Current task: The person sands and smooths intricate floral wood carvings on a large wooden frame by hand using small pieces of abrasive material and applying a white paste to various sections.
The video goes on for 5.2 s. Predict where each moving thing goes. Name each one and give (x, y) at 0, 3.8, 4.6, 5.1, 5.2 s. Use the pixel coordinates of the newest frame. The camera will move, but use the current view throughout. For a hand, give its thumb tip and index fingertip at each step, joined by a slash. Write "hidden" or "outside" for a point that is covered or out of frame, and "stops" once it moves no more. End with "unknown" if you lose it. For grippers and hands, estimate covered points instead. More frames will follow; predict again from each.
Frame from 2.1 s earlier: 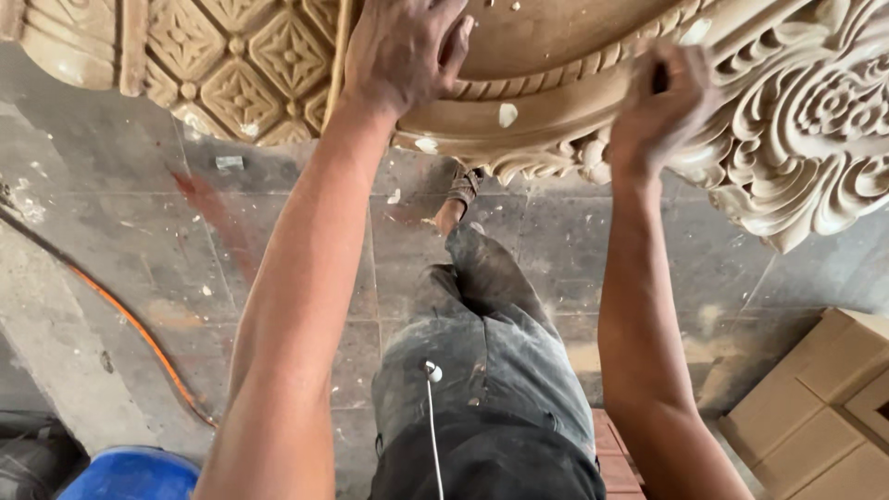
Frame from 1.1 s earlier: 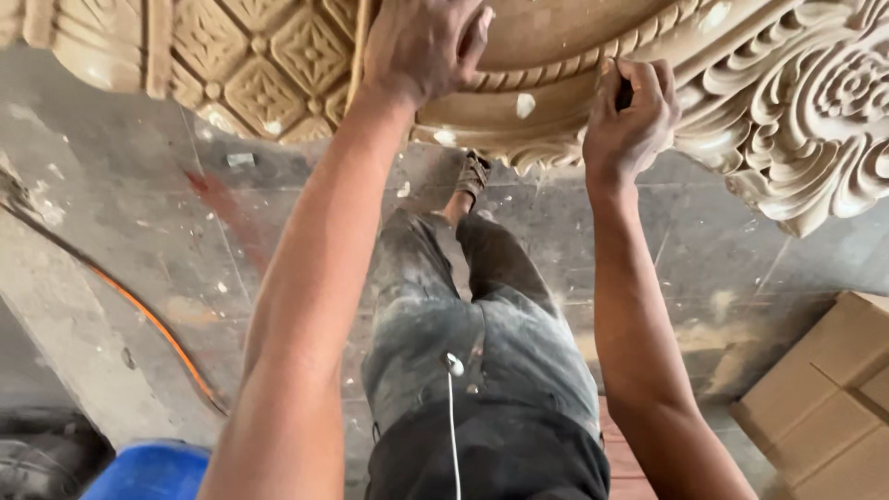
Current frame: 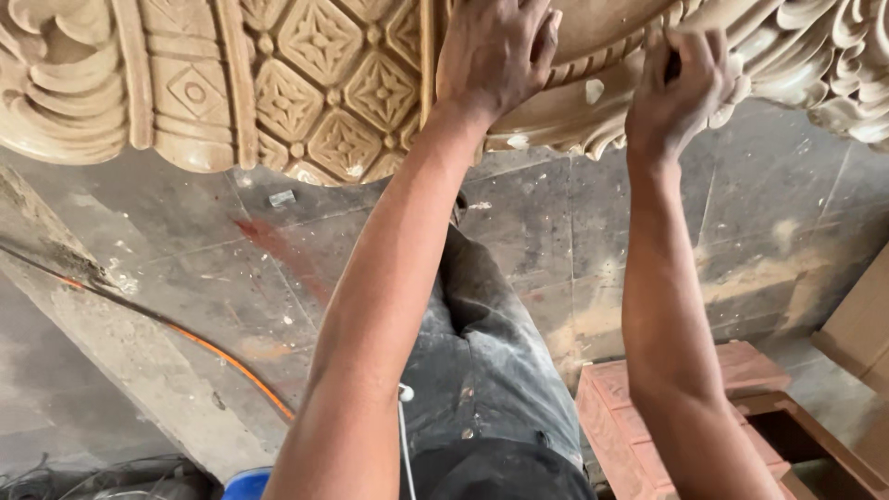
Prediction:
small grey sandpaper piece: (664, 26) (562, 94) (546, 99) (540, 110) (541, 90)
left hand: (556, 20)/outside (528, 52)/(546, 2) (480, 110)/(510, 70) stops
right hand: (655, 17)/(663, 38) (557, 104)/(558, 109) (549, 102)/(548, 104) (536, 105)/(538, 106) (531, 98)/(531, 100)

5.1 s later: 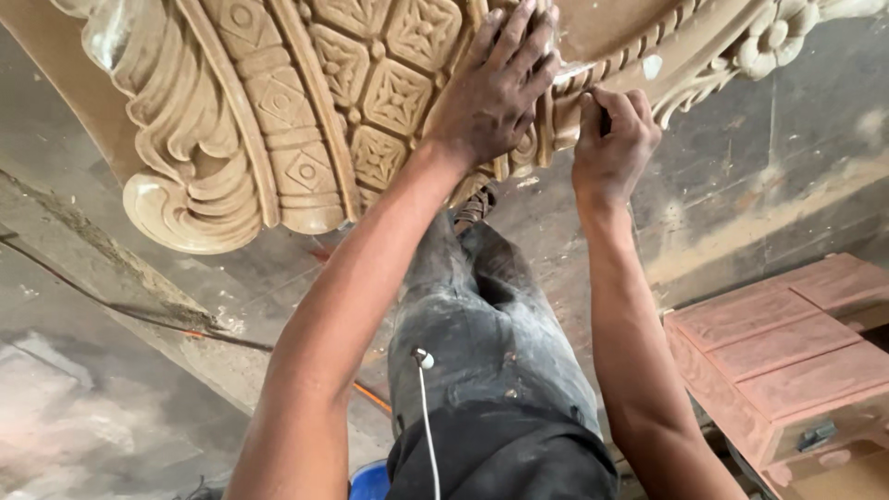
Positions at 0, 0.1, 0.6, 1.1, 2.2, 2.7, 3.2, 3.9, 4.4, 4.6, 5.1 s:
small grey sandpaper piece: (590, 89) (588, 70) hidden hidden (555, 154) (605, 161) (673, 133) (662, 96) hidden hidden hidden
left hand: (527, 101)/(555, 52) (525, 99)/(556, 53) (529, 102)/(557, 45) (526, 100)/(550, 46) (515, 95)/(538, 43) (574, 150)/(592, 115) (649, 140)/(649, 130) (658, 124)/(645, 102) (538, 126)/(549, 108) (538, 124)/(558, 104) (625, 94)/(628, 75)
right hand: (585, 86)/(587, 86) (579, 80)/(580, 82) (581, 84)/(584, 89) (568, 85)/(568, 98) (556, 164)/(559, 161) (608, 174)/(611, 148) (664, 150)/(654, 147) (655, 108)/(650, 86) outside outside outside

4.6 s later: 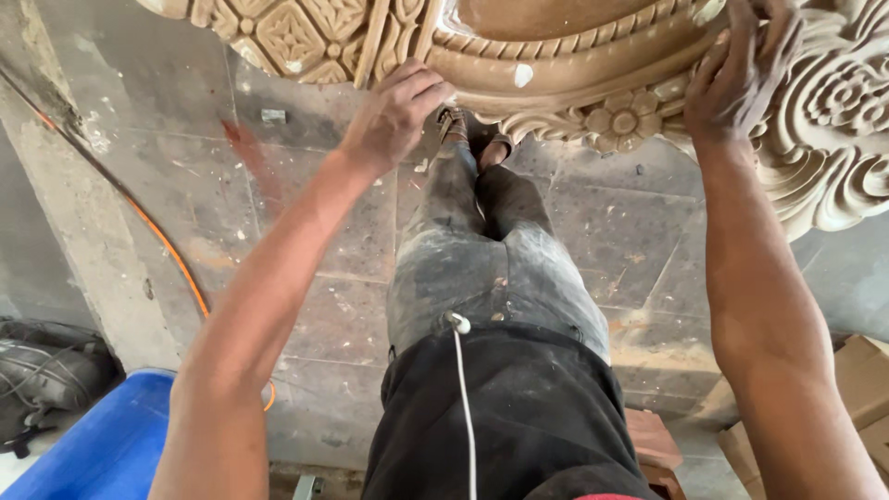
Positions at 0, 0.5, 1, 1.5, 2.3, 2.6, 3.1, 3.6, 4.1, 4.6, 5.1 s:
small grey sandpaper piece: hidden hidden (554, 100) hidden hidden hidden hidden (522, 162) (536, 166) (513, 107) hidden
left hand: (426, 91)/(452, 86) (505, 116)/(518, 105) (570, 132)/(582, 115) (487, 106)/(498, 97) (448, 103)/(458, 87) (474, 113)/(482, 100) (464, 114)/(471, 95) (525, 166)/(522, 156) (532, 173)/(529, 169) (500, 154)/(479, 133) (490, 149)/(469, 128)
right hand: (733, 37)/outside (738, 51)/(754, 0) (732, 51)/(754, 1) (746, 30)/outside (761, 13)/outside (784, 10)/outside outside (656, 81)/(656, 46) (547, 167)/(546, 156) (518, 97)/(520, 103) (510, 72)/(522, 79)

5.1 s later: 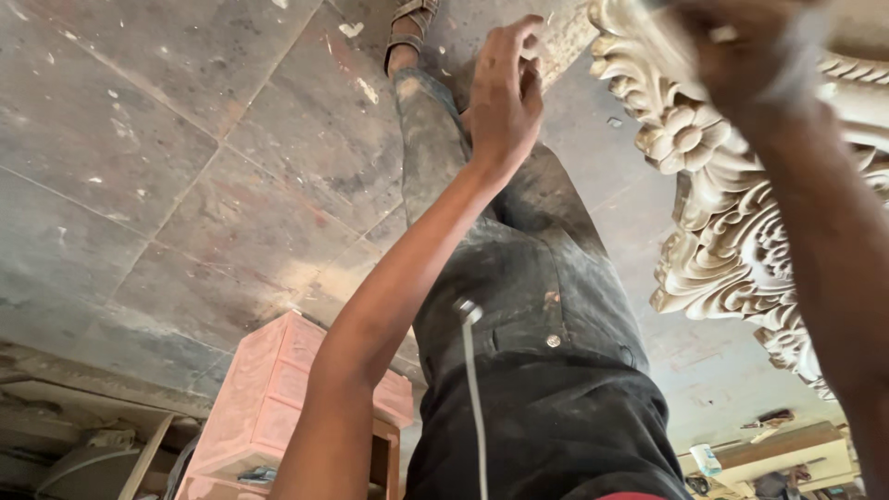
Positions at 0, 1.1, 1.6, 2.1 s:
left hand: (531, 67)/(540, 24) (552, 95)/(564, 56) (555, 127)/(568, 93) (563, 86)/(573, 45)

